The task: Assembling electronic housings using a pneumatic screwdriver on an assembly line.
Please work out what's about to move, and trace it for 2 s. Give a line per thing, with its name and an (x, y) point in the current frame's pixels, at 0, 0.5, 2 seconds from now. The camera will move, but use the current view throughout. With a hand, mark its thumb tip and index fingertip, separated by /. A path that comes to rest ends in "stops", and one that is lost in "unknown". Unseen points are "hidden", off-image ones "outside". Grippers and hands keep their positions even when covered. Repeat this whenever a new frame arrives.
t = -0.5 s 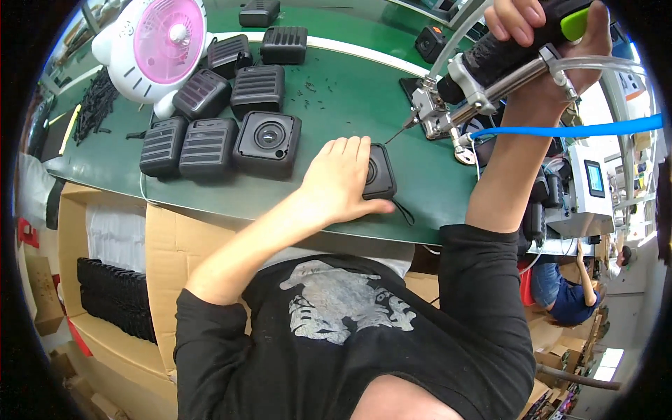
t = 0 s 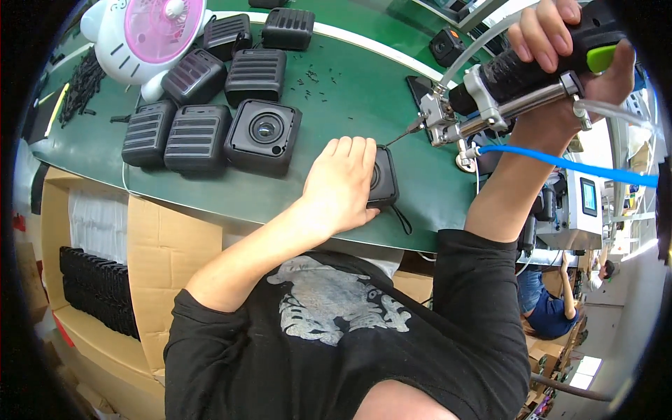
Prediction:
black pneumatic screwdriver with green trigger: (509, 80) (508, 98) (528, 189)
left hand: (370, 208)/(367, 145) (371, 209)/(369, 144) (386, 210)/(382, 146)

